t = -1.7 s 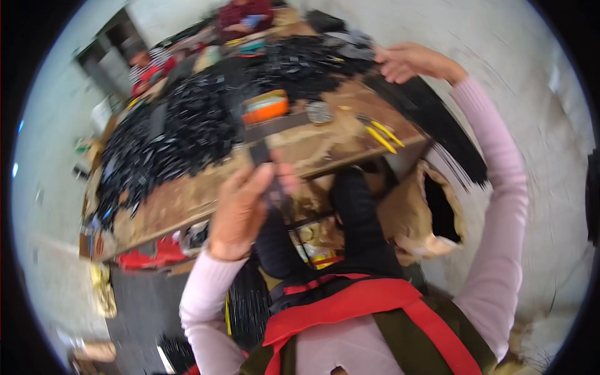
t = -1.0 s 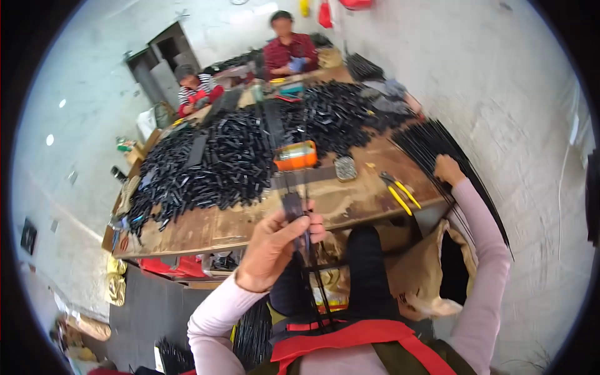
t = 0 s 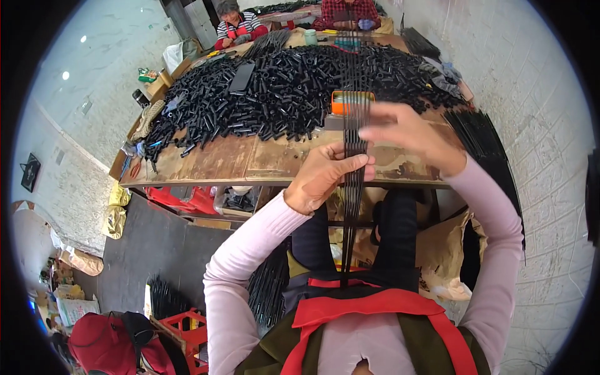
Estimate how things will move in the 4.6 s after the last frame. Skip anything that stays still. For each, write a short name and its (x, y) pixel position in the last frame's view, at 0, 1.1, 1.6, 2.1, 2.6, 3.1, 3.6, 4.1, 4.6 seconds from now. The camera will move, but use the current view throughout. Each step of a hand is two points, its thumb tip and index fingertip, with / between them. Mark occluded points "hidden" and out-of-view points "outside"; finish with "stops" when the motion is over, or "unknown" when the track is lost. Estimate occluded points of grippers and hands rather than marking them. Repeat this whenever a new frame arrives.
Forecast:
bundle of black umbrella ribs: (353, 169) (353, 177) (350, 160) (353, 154) (352, 158) (352, 125) (355, 132) (349, 152) (350, 159)
left hand: (364, 154)/(368, 147) (340, 135)/(359, 147) (339, 166)/(344, 157) (349, 142)/(350, 129) (353, 140)/(355, 130) (360, 147)/(362, 130) (361, 143)/(361, 122) (351, 128)/(352, 118) (351, 129)/(355, 123)
right hand: (364, 130)/(354, 112) (358, 214)/(351, 209) (345, 181)/(340, 175) (347, 181)/(342, 175) (350, 179)/(344, 170) (358, 107)/(360, 108) (358, 94)/(358, 93) (382, 126)/(364, 110) (391, 142)/(364, 119)

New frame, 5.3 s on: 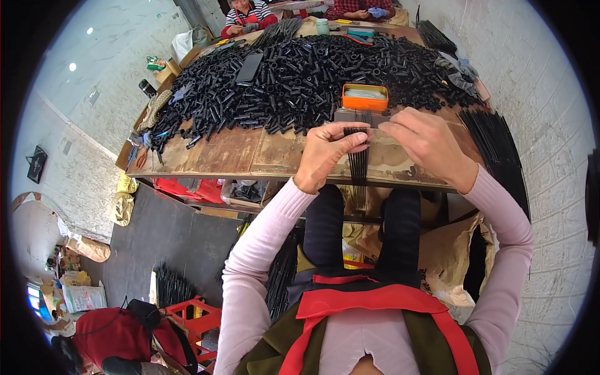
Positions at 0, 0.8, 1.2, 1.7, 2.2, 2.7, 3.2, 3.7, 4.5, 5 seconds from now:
bundle of black umbrella ribs: (358, 163) (361, 161) (366, 148) (365, 150) (365, 153) (364, 152) (364, 152) (364, 152) (361, 172) hidden
thin silver wire: (371, 128) (356, 129) (372, 172) (378, 183) (371, 179) (372, 178) (373, 177) (374, 176) (357, 240) hidden
thin silver wire: hidden hidden hidden hidden (376, 113) (373, 113) (367, 114) (362, 112) (362, 116) (362, 117)
left hand: (363, 136)/(366, 126) (360, 186)/(367, 151) (365, 195)/(379, 160) stops
right hand: (397, 138)/(388, 128) (403, 119)/(399, 114) (372, 99)/(372, 98) (373, 97)/(373, 95) (392, 123)/(380, 112) (391, 122)/(379, 113) (382, 116)/(376, 110) (378, 113)/(376, 109) (380, 110)/(375, 108) (390, 120)/(380, 115)

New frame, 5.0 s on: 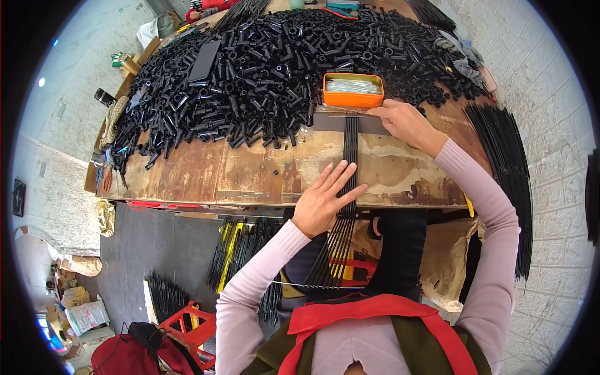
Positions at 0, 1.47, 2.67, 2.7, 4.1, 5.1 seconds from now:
bundle of black umbrella ribs: hidden (350, 186) (426, 211) (412, 219) (365, 224) (362, 219)
right hand: (386, 119)/(372, 112) (352, 240)/(335, 219) (459, 99)/(438, 119) (446, 126)/(426, 138) (361, 229)/(355, 224) (359, 214)/(353, 213)

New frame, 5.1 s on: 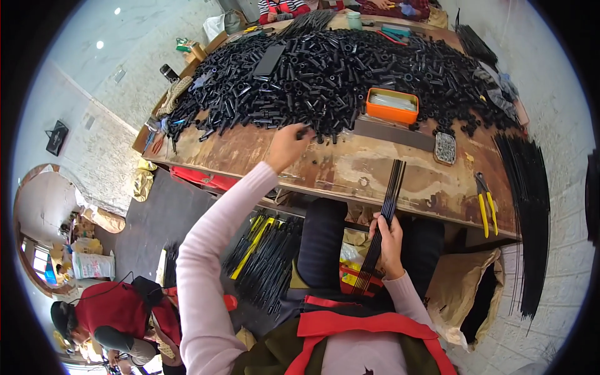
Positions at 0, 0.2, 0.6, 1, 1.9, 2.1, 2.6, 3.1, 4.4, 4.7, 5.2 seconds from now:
bundle of black umbrella ribs: (383, 223) (386, 224) (382, 226) (377, 269) (358, 298) (356, 299) (353, 303) (353, 303) (352, 303) (352, 304) (347, 307)
thin silver wire: hidden hidden hidden hidden (368, 247) (363, 244) (360, 245) (360, 246) (362, 244) (361, 244) (355, 246)
thin silver wire: hidden hidden hidden hidden (368, 242) (364, 239) (360, 240) (360, 241) (362, 239) (362, 238) (355, 241)
black plastic tube runner: hidden hidden (325, 73) (409, 220) (330, 225) (319, 225) (310, 232) (315, 234) (315, 235) (316, 236) (310, 240)
small black plastic notched cap: hidden hidden hidden hidden hidden (336, 213) (334, 227) (343, 232) (344, 232) (345, 233) (340, 237)
left hand: (310, 137)/(310, 132) (343, 111)/(341, 103) (338, 85)/(334, 82) (421, 254)/(429, 239) (364, 224)/(372, 226) (339, 218)/(343, 218) (331, 230)/(339, 226) (337, 234)/(346, 226) (337, 236)/(346, 227) (338, 236)/(346, 227) (333, 240)/(341, 232)
right hand: (381, 217)/(376, 217) (382, 219)/(378, 219) (378, 221)/(372, 221) (381, 235)/(359, 234) (349, 272)/(348, 270) (352, 270)/(351, 265) (350, 271)/(350, 267) (349, 271)/(348, 267) (350, 270)/(349, 265) (349, 269)/(349, 265) (344, 272)/(343, 269)

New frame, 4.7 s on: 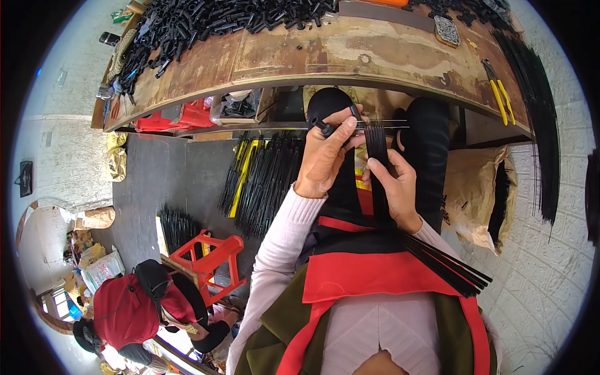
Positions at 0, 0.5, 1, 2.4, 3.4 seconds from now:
black plastic tube runner: (322, 127) (316, 133) (319, 138) (335, 136) (360, 104)
left hand: (351, 121)/(356, 110) (347, 125)/(352, 116) (355, 137)/(352, 115) (354, 133)/(370, 128) (378, 112)/(391, 105)
right hand: (371, 162)/(368, 157) (365, 166)/(362, 164) (367, 164)/(365, 159) (377, 157)/(369, 145) (374, 158)/(364, 138)

